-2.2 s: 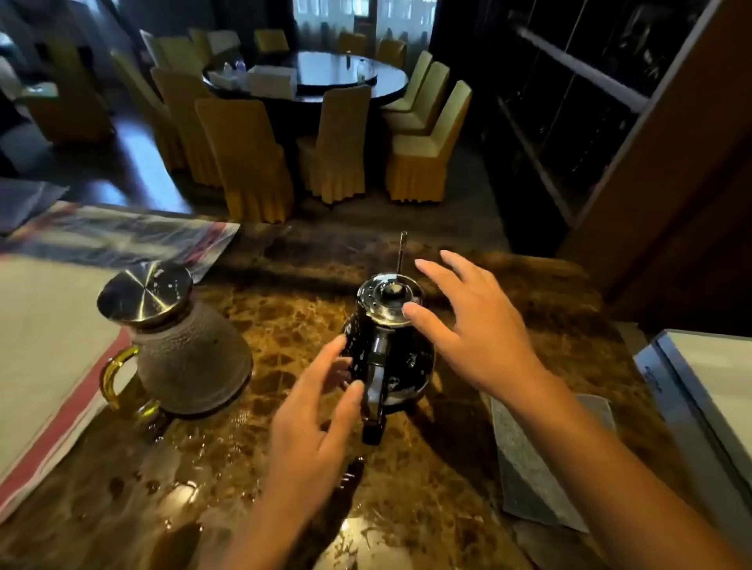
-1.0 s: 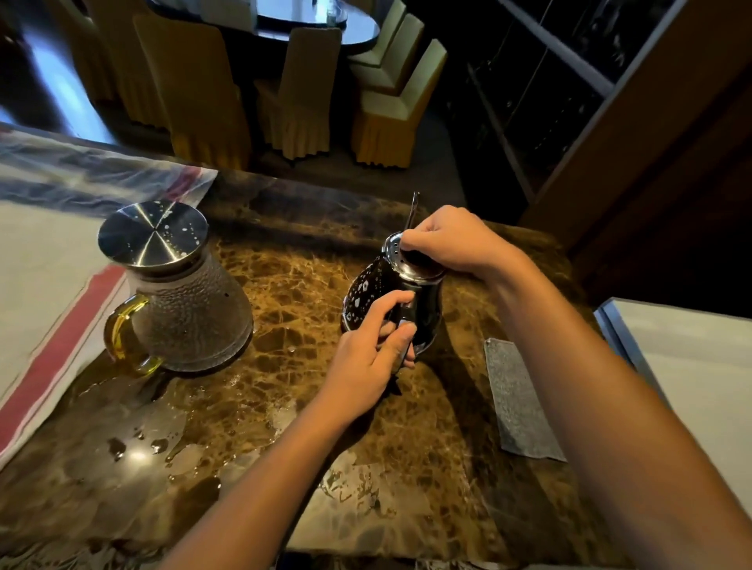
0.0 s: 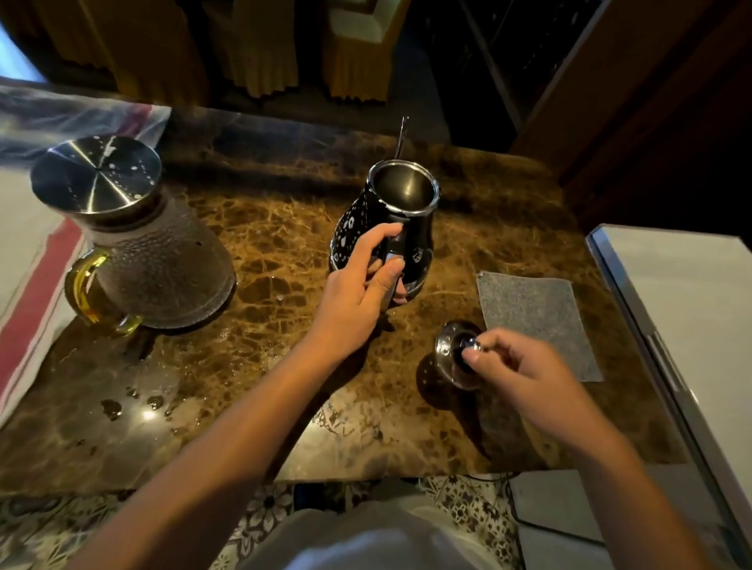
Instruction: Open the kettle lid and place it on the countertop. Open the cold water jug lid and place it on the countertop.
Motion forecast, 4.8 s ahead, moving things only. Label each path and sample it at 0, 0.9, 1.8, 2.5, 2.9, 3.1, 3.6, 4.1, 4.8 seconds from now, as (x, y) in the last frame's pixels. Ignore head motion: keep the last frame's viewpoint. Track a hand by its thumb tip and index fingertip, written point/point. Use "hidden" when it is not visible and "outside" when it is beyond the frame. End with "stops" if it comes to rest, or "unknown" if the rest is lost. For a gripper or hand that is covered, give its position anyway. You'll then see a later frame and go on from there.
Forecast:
small steel kettle lid with black knob: (461, 354) (419, 408) (437, 407) stops
textured glass jug with yellow handle: (159, 259) (159, 259) (159, 259) (162, 275) (156, 263) (155, 255) (146, 244) (155, 241) (156, 241)
flat round steel jug lid: (96, 175) (96, 175) (96, 175) (95, 180) (92, 175) (94, 150) (221, 249) (317, 411) (317, 421)
left hand: (396, 261)/(397, 224) (392, 262)/(389, 226) (84, 292)/(39, 254) (100, 273)/(100, 254) (96, 275)/(99, 255) (101, 278)/(101, 252) (91, 275)/(92, 241) (98, 277)/(107, 251) (98, 274)/(108, 248)
right hand: (466, 351)/(466, 368) (419, 398)/(430, 407) (274, 239)/(256, 179) (42, 204)/(53, 140) (46, 219)/(41, 146) (49, 192)/(48, 131) (178, 279)/(190, 213) (260, 442)/(294, 359) (346, 323)/(375, 288)

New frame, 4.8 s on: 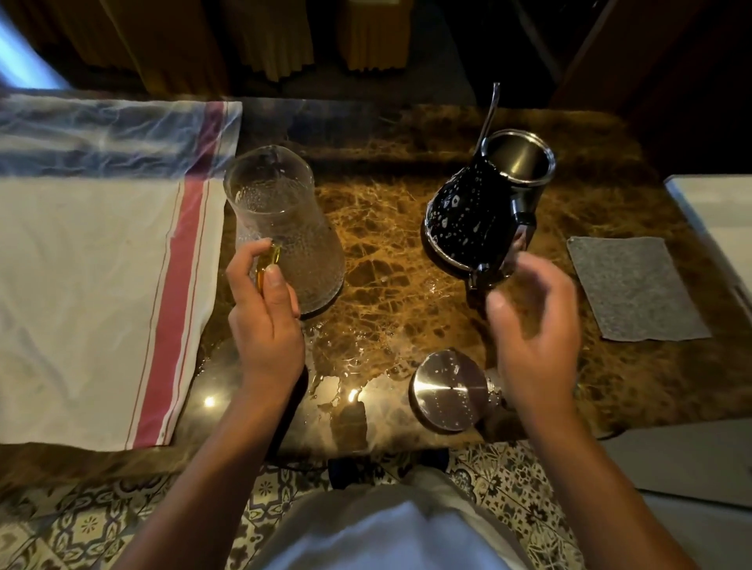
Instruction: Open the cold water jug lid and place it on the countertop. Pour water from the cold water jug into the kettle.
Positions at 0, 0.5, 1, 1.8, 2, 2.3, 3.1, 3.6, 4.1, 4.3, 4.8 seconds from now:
black gooseneck kettle: (484, 214) (483, 216) (481, 250) (480, 251) (482, 251) (487, 253) (491, 254) (490, 256) (494, 256) (496, 255) (508, 255)
textured glass jug with yellow handle: (288, 235) (288, 236) (289, 233) (273, 237) (291, 228) (353, 185) (413, 233) (433, 213) (443, 225) (436, 224) (427, 203)
left hand: (266, 269)/(264, 245) (266, 270)/(263, 244) (266, 270)/(261, 244) (227, 228)/(235, 271) (239, 190)/(243, 241) (293, 101)/(292, 158) (433, 138)/(358, 181) (471, 133)/(405, 156) (490, 152)/(419, 160) (515, 132)/(421, 154) (526, 144)/(423, 132)
right hand: (495, 296)/(513, 261) (522, 209)/(489, 240) (526, 253)/(509, 293) (527, 253)/(505, 293) (527, 253)/(501, 291) (535, 253)/(505, 295) (544, 264)/(523, 306) (544, 264)/(521, 307) (547, 266)/(525, 308) (547, 265)/(526, 308) (553, 266)/(537, 305)

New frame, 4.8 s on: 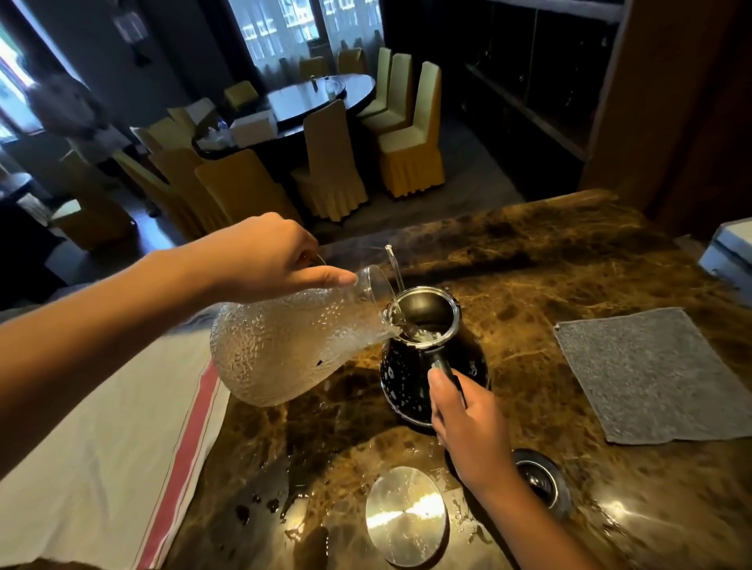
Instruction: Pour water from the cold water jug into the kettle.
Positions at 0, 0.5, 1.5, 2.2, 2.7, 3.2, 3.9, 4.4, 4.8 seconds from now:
textured glass jug with yellow handle: (300, 338) (297, 341) (296, 344) (298, 338) (297, 337) (299, 333) (300, 331) (300, 325) (301, 319)
left hand: (355, 284)/(302, 284) (354, 285)/(300, 287) (359, 287)/(288, 285) (368, 286)/(295, 277) (370, 286)/(297, 277) (372, 278)/(303, 279) (375, 283)/(312, 276) (386, 282)/(325, 269) (388, 275)/(333, 257)

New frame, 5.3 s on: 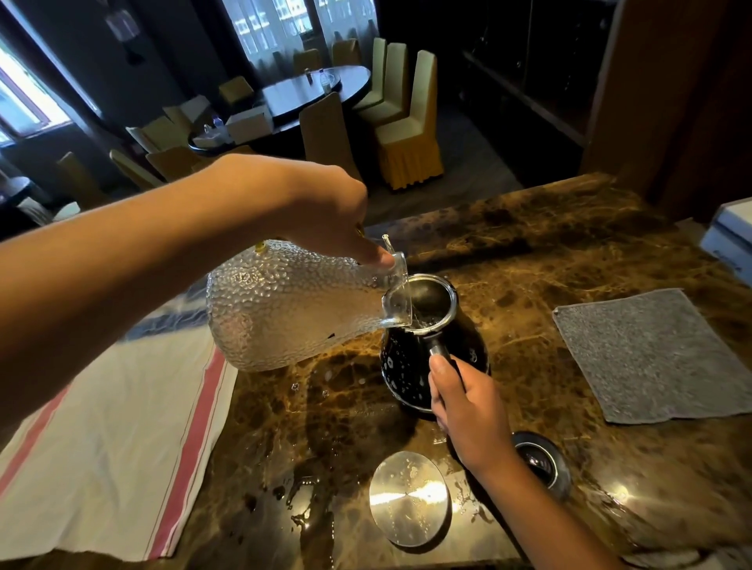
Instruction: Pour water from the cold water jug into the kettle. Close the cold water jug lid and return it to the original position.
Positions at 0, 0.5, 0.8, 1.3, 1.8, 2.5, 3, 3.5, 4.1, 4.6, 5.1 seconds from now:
black gooseneck kettle: (432, 348) (433, 348) (430, 348) (425, 348) (418, 348) (405, 350) (404, 351) (410, 344) stops
textured glass jug with yellow handle: (302, 303) (309, 307) (306, 325) (314, 331) (261, 336) (247, 366) (259, 370) (255, 371) (254, 371) (254, 380) (254, 383)
flat round steel jug lid: (409, 498) (409, 498) (409, 498) (409, 498) (409, 498) (409, 498) (409, 498) (409, 498) (338, 422) (179, 334) (194, 332)
left hand: (394, 260)/(334, 242) (398, 249)/(333, 241) (365, 257)/(315, 264) (298, 264)/(271, 302) (172, 327)/(176, 371) (178, 367)/(209, 395) (209, 401)/(226, 438) (211, 399)/(220, 447) (207, 401)/(223, 448) (205, 397)/(223, 446) (208, 397)/(224, 438)
right hand: (434, 359)/(441, 402) (432, 359)/(429, 399) (430, 361)/(443, 405) (432, 362)/(442, 400) (431, 354)/(438, 399) (431, 350)/(432, 387) (436, 351)/(426, 390) (376, 476)/(385, 430) (294, 447)/(300, 396) (151, 345)/(155, 319) (175, 356)/(175, 332)

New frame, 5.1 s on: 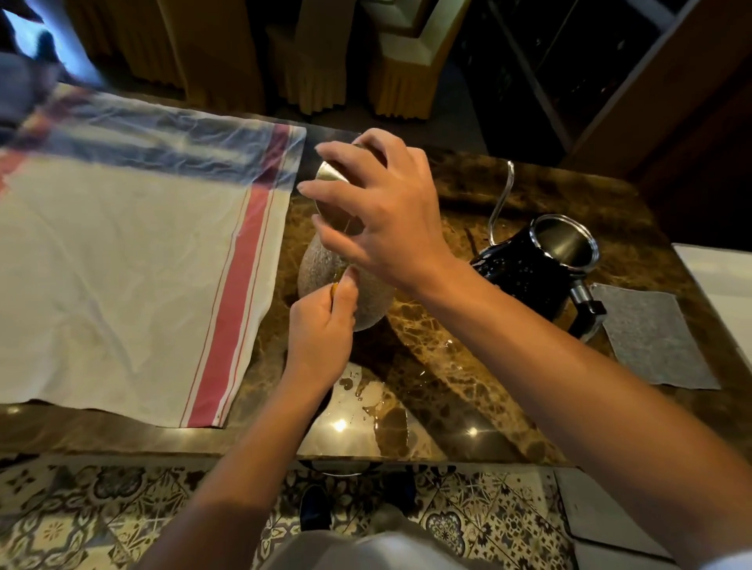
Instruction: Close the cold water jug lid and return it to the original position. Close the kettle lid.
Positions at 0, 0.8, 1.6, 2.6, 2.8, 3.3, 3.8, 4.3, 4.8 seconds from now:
black gooseneck kettle: (537, 273) (537, 273) (537, 273) (560, 285) (546, 284) (536, 282) (529, 281) (528, 282) (536, 286)
small steel kettle lid with black knob: (579, 397) (579, 397) (579, 397) (575, 399) (582, 394) (618, 319) (615, 256) (561, 243) (542, 244)
textured glass jug with yellow handle: (343, 270) (344, 265) (362, 270) stops
flat round steel jug lid: (341, 190) (348, 196) (360, 198) stops
left hand: (350, 271)/(352, 320) (343, 262)/(357, 312) (393, 289)/(375, 275) (592, 317)/(590, 291) (554, 306)/(565, 284) (537, 300)/(544, 286) (518, 284)/(528, 275) stops
right hand: (317, 210)/(314, 181) (338, 199)/(334, 181) (635, 323)/(626, 311) (596, 405)/(585, 393) (601, 394)/(595, 392) (638, 309)/(638, 322) (636, 230)/(620, 263) (559, 213)/(570, 243) (524, 217)/(539, 243)

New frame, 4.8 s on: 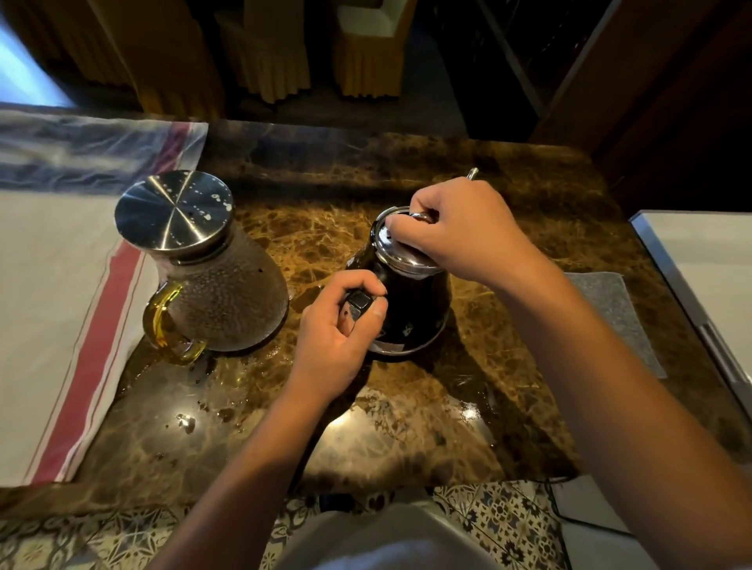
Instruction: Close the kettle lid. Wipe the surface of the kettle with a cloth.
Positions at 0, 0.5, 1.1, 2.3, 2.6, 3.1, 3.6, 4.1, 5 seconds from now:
black gooseneck kettle: (407, 294) (405, 294) (403, 293) (481, 302) (474, 300) (486, 306) (488, 302) (487, 309) (491, 308)
small steel kettle lid with black knob: (411, 243) (405, 242) (403, 241) (528, 250) stops
gray square cloth: (611, 317) (611, 317) (611, 317) (611, 317) (609, 327) (616, 333) (592, 331) (552, 253) (516, 262)
left hand: (379, 294)/(383, 282) (379, 294)/(382, 285) (377, 294)/(382, 284) (472, 325)/(480, 299) (466, 332)/(461, 298) (480, 199)/(445, 179) (460, 215)/(459, 211) (467, 220)/(455, 212) (449, 225)/(454, 211)
right hand: (387, 214)/(413, 242) (384, 205)/(417, 235) (383, 208)/(413, 226) (559, 292)/(558, 266) (548, 310)/(552, 278) (558, 310)/(541, 299) (553, 325)/(536, 318) (517, 228)/(503, 213) (480, 239)/(450, 233)

